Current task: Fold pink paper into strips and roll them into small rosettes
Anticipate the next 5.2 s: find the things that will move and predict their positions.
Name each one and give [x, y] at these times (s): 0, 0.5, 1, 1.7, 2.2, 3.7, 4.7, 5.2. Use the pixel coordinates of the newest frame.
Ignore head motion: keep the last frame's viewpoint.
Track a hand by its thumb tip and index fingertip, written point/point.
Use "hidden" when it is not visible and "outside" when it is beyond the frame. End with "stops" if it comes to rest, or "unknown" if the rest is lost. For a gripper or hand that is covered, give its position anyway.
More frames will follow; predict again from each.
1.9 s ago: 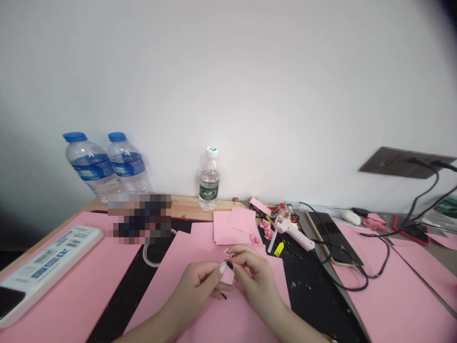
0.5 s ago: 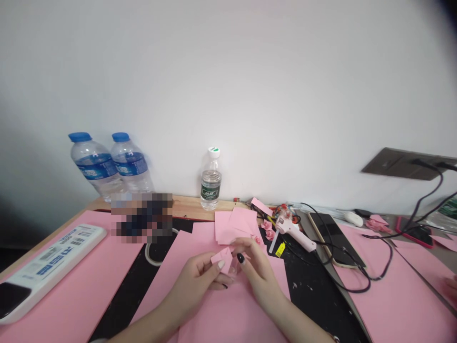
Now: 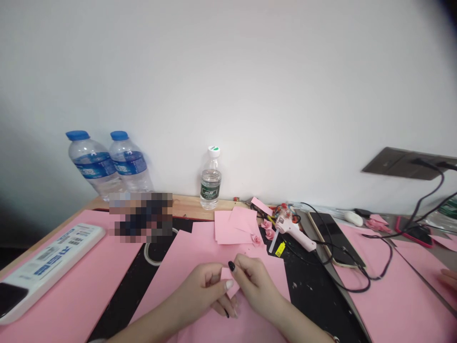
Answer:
small folded pink paper: [229, 282] [226, 274] [223, 269] [224, 267] [225, 268] [229, 279] stops
left hand: [239, 282]/[236, 289] [238, 277]/[228, 288] [231, 270]/[222, 290] [221, 267]/[214, 289] [220, 270]/[220, 287] [235, 282]/[227, 301] [232, 278]/[229, 291] [232, 276]/[227, 292]
right hand: [231, 262]/[245, 282] [229, 269]/[221, 258] [230, 268]/[218, 252] [232, 267]/[226, 267] [230, 269]/[228, 266] [227, 270]/[226, 271] [234, 271]/[221, 276] [236, 273]/[220, 275]

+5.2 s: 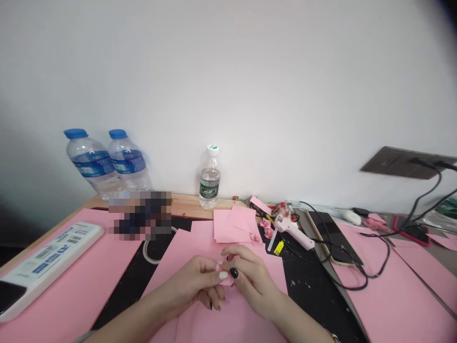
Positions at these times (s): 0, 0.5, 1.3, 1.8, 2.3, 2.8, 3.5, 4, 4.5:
small folded pink paper: [226, 275] [229, 276] [229, 281] [229, 281] [230, 283] [228, 281] [220, 266] [221, 273] [224, 273]
left hand: [230, 273]/[225, 290] [234, 280]/[227, 295] [228, 270]/[225, 284] [228, 269]/[223, 287] [231, 273]/[219, 283] [231, 272]/[222, 283] [230, 272]/[228, 282] [228, 284]/[231, 291] [233, 272]/[229, 285]
right hand: [234, 270]/[218, 272] [228, 258]/[234, 272] [228, 261]/[238, 280] [226, 263]/[241, 282] [228, 261]/[237, 283] [226, 264]/[242, 280] [230, 262]/[227, 265] [219, 272]/[227, 282] [233, 257]/[219, 268]

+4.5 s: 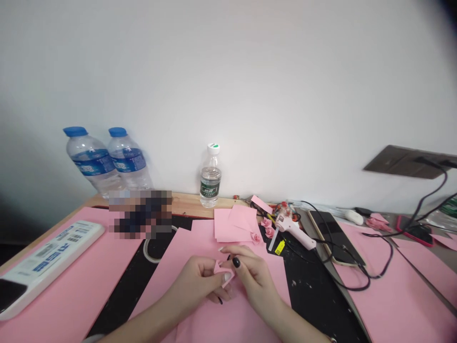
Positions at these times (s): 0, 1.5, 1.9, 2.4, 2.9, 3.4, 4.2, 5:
small folded pink paper: [224, 272] [226, 294] [222, 261] [226, 272] [226, 261] [226, 265] [220, 259] [227, 280]
left hand: [234, 272]/[229, 284] [233, 300]/[232, 311] [230, 264]/[226, 277] [223, 292]/[222, 292] [232, 265]/[235, 264] [232, 265]/[235, 271] [224, 255]/[228, 263] [237, 277]/[232, 285]
right hand: [234, 257]/[219, 267] [225, 278]/[240, 293] [242, 251]/[242, 264] [225, 276]/[232, 284] [227, 258]/[239, 271] [232, 255]/[224, 258] [235, 278]/[218, 251] [229, 263]/[236, 273]

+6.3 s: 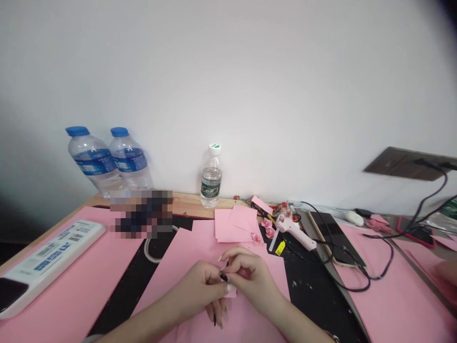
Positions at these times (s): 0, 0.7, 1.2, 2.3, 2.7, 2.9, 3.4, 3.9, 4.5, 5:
small folded pink paper: [229, 288] [228, 278] [229, 283] [225, 267] [224, 265] [227, 270] [232, 281] [223, 262] stops
left hand: [236, 288]/[225, 311] [233, 274]/[228, 294] [237, 282]/[226, 296] [231, 264]/[229, 281] [231, 263]/[229, 277] [234, 269]/[231, 287] [235, 281]/[232, 291] [223, 260]/[225, 269] [223, 261]/[227, 269] [219, 255]/[226, 269]
right hand: [222, 273]/[224, 281] [240, 267]/[220, 277] [226, 265]/[240, 284] [233, 261]/[221, 263] [234, 267]/[219, 263] [240, 254]/[233, 265] [229, 266]/[242, 287] [232, 263]/[233, 265] [228, 259]/[229, 265] [228, 258]/[230, 264]

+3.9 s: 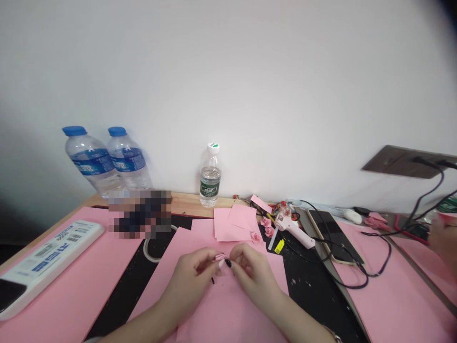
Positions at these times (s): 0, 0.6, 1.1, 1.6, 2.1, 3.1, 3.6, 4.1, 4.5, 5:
right hand: [232, 261]/[232, 263] [228, 258]/[229, 263] [228, 257]/[230, 263] [229, 256]/[231, 259] [230, 257]/[230, 259] [225, 266]/[227, 266] [226, 261]/[227, 265] [230, 262]/[227, 263] [232, 255]/[236, 274] [233, 266]/[236, 274]

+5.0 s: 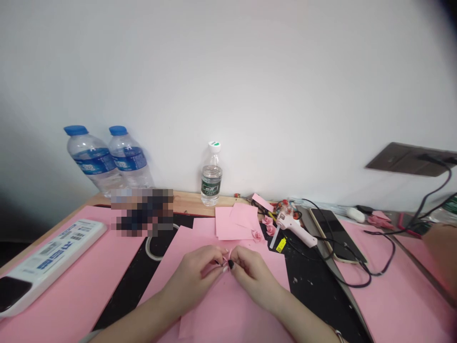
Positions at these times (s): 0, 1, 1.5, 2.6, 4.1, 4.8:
left hand: [220, 265]/[223, 270] [219, 266]/[225, 268] [218, 270]/[226, 270] [217, 273]/[222, 279] [231, 268]/[223, 282] [230, 264]/[223, 273]
right hand: [234, 264]/[237, 272] [236, 269]/[235, 274] [235, 273]/[234, 275] [234, 273]/[232, 280] [230, 278]/[232, 280] [228, 266]/[230, 274]

